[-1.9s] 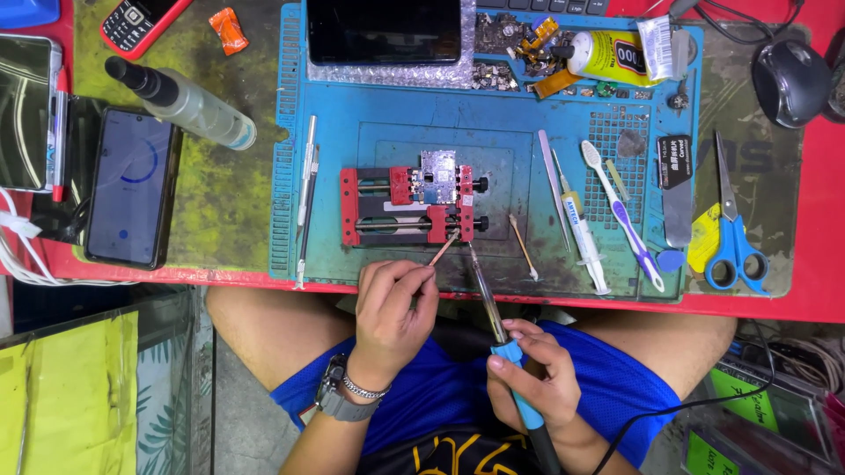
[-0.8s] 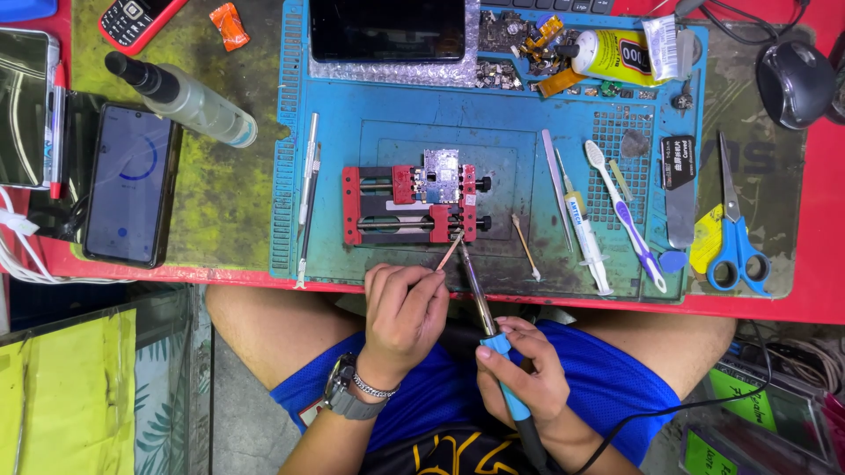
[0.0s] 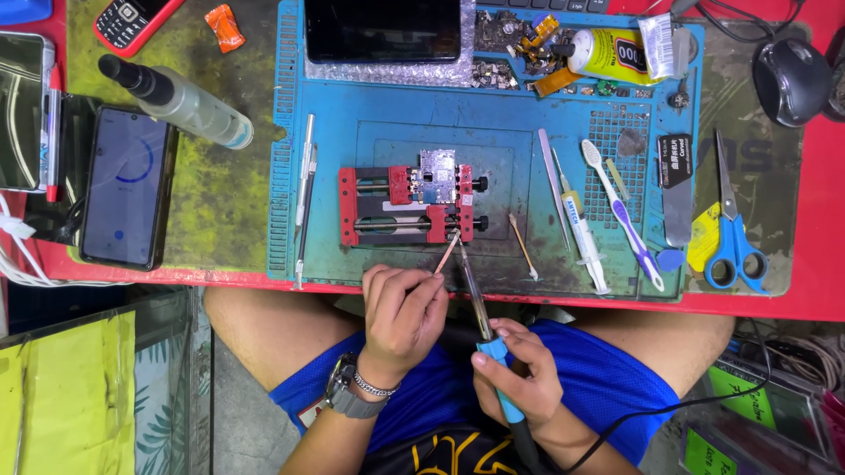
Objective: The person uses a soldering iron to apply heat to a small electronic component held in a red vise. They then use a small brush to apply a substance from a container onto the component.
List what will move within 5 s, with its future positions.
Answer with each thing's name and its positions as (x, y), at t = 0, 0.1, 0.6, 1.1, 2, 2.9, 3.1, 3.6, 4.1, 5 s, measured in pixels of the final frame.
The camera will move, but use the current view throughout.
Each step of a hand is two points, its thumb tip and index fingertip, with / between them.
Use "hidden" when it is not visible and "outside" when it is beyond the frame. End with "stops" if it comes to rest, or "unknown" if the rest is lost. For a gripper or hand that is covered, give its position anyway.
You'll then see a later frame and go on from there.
right hand: (474, 358)/(477, 357) (471, 352)/(476, 351) (470, 348)/(472, 345) (474, 348)/(483, 340) (484, 353)/(489, 349) (494, 357)/(510, 336) (497, 357)/(513, 338) (482, 351)/(485, 347) (473, 348)/(476, 345) (479, 351)/(483, 345)

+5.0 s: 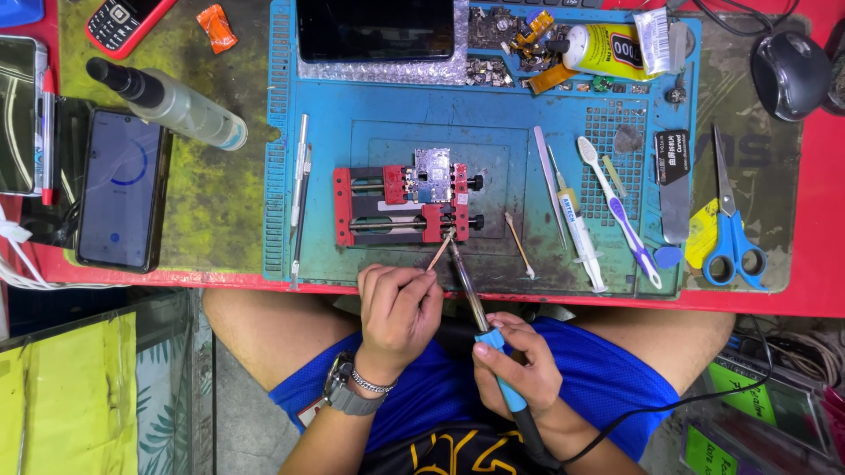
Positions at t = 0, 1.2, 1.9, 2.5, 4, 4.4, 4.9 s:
right hand: (476, 350)/(480, 344) (478, 350)/(480, 343) (478, 354)/(480, 348) (477, 354)/(478, 346) (474, 350)/(479, 347) (477, 361)/(501, 348) (478, 362)/(503, 346)

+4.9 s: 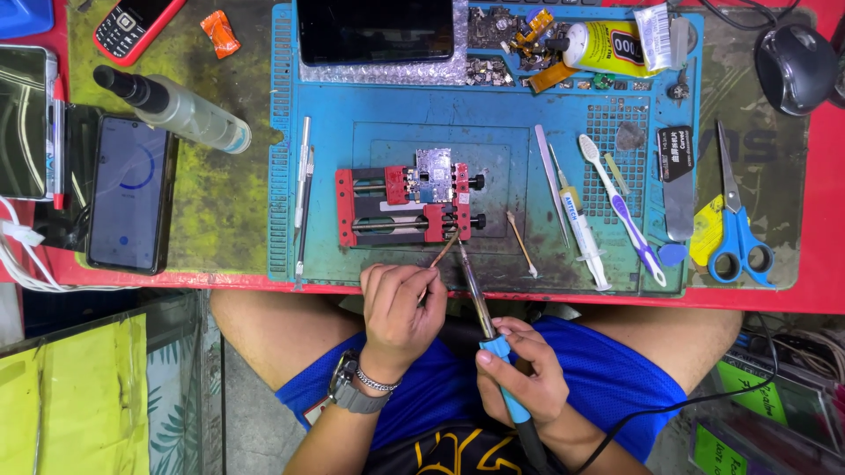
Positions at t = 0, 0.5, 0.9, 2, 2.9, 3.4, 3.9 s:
left hand: (433, 270)/(434, 274) (433, 270)/(436, 273) (442, 273)/(440, 278) (436, 275)/(433, 280) (439, 282)/(440, 286) stops
right hand: (481, 361)/(506, 344) (475, 348)/(477, 346) (469, 350)/(469, 345) (473, 346)/(472, 345) stops

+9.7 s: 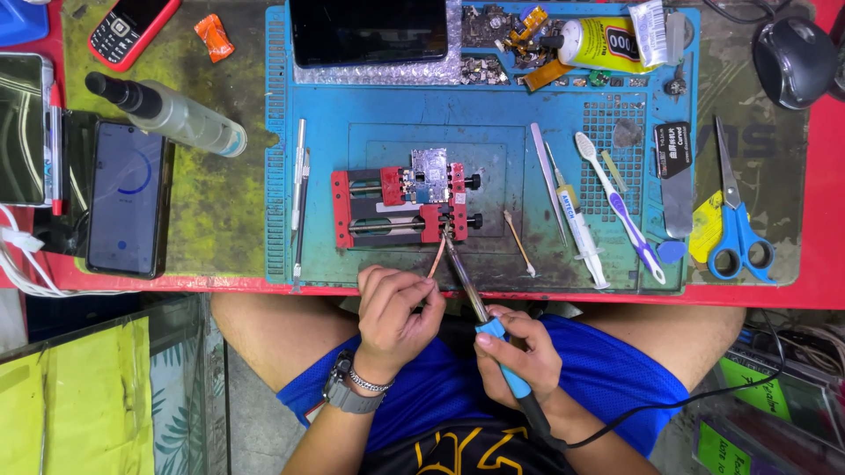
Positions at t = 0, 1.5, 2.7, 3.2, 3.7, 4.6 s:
blue-handled soldering iron: (494, 336) (490, 337) (494, 339) (493, 340) (619, 367) outside
left hand: (432, 278)/(429, 287) (435, 278)/(431, 287) (433, 278)/(430, 285) (436, 277)/(433, 282) (427, 301)/(426, 301) (439, 124)/(438, 101)
right hand: (479, 345)/(479, 337) (474, 348)/(476, 338) (478, 349)/(479, 341) (475, 346)/(478, 339) (598, 364)/(611, 353) outside

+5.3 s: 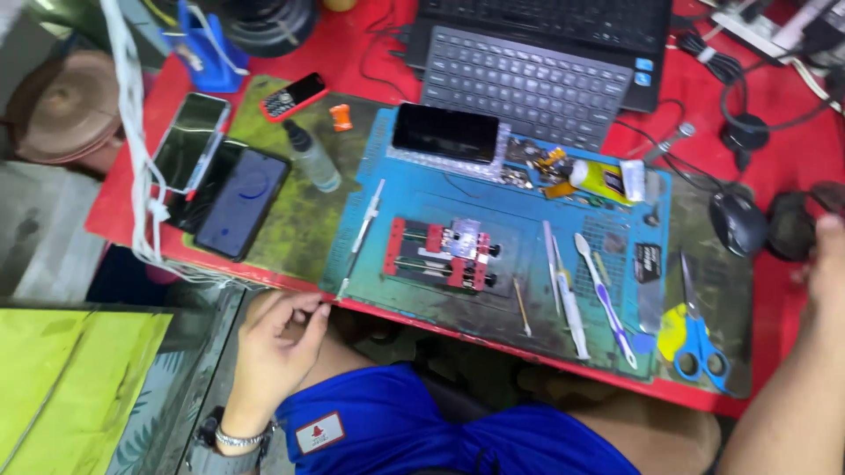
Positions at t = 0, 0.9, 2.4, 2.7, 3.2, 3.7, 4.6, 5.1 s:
purple and white toothbrush: (605, 298) (659, 311) (642, 295) stops
small blue solder paste jar: hidden hidden (463, 375) (445, 371) (486, 378) (463, 371) (458, 324) (460, 325)
round blue jar lid: hidden hidden (448, 366) (424, 372) (371, 276) stops
slim flat metal spatula: (552, 267) (552, 267) (552, 267) (552, 267) (552, 267) (552, 267) (560, 260) (524, 349)
left hand: (322, 307)/(320, 298) outside (465, 370)/(452, 353) (434, 340)/(432, 362) (386, 284)/(378, 262) (452, 386)/(465, 346) (457, 339)/(465, 306) (460, 339)/(466, 309)
right hand: (830, 222)/(812, 237) (650, 376)/(654, 368) (455, 391)/(469, 372) (439, 377)/(445, 381) (463, 385)/(493, 359) (448, 383)/(479, 359) (553, 306)/(557, 279) (482, 344)/(489, 334)

